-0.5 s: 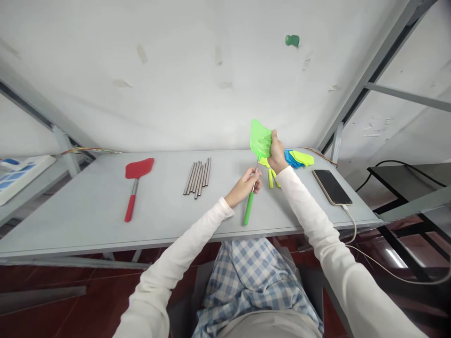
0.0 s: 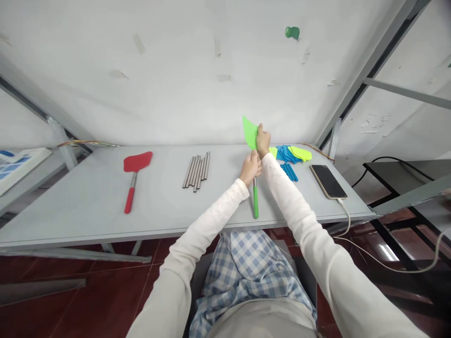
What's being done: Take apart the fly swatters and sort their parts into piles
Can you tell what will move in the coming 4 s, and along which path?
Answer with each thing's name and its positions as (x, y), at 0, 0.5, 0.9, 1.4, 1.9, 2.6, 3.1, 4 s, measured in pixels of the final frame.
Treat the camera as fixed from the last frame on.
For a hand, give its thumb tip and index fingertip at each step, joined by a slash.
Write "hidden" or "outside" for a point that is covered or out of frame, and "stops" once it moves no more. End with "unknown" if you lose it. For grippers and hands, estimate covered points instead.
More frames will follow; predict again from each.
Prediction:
green fly swatter head: (250, 132) (273, 136) (270, 153) (268, 149) stops
green handle grip: (256, 202) (244, 214) (240, 208) (244, 190) (240, 162) (251, 165) (242, 163) (230, 160)
metal rod: (255, 173) (249, 173) (240, 171) (244, 157) (257, 147) (263, 155) (247, 157) (219, 162)
left hand: (258, 148)/(256, 159) (256, 149)/(248, 165) (244, 152)/(245, 160) (246, 153)/(246, 157) (244, 165)/(244, 169) (253, 170)/(248, 174) (235, 167)/(229, 180) (233, 164)/(232, 169)
right hand: (261, 120)/(258, 135) (288, 125)/(280, 135) (277, 143)/(282, 142) (244, 140)/(245, 150) (269, 134)/(267, 139) (269, 138)/(269, 149) unknown

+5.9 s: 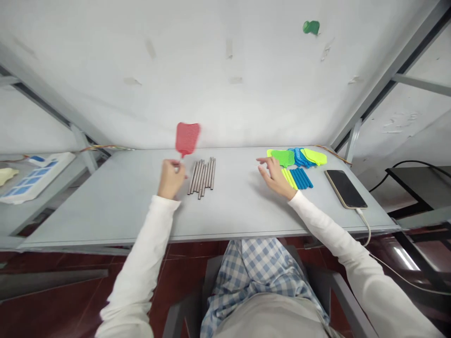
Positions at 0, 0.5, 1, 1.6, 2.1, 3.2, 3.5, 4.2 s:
red fly swatter head: (187, 138) (268, 134) (269, 141) (252, 143) (272, 122) (287, 157) stops
metal rod with red grip: (175, 173) (255, 171) (260, 202) (255, 197) (247, 218) (252, 175) (254, 164) (246, 179)
left hand: (182, 167)/(179, 165) (262, 164)/(262, 162) (270, 166)/(268, 173) (260, 151)/(255, 164) (260, 155)/(251, 171) (241, 121)/(249, 131) unknown
right hand: (260, 167)/(256, 162) (274, 133)/(268, 140) unknown

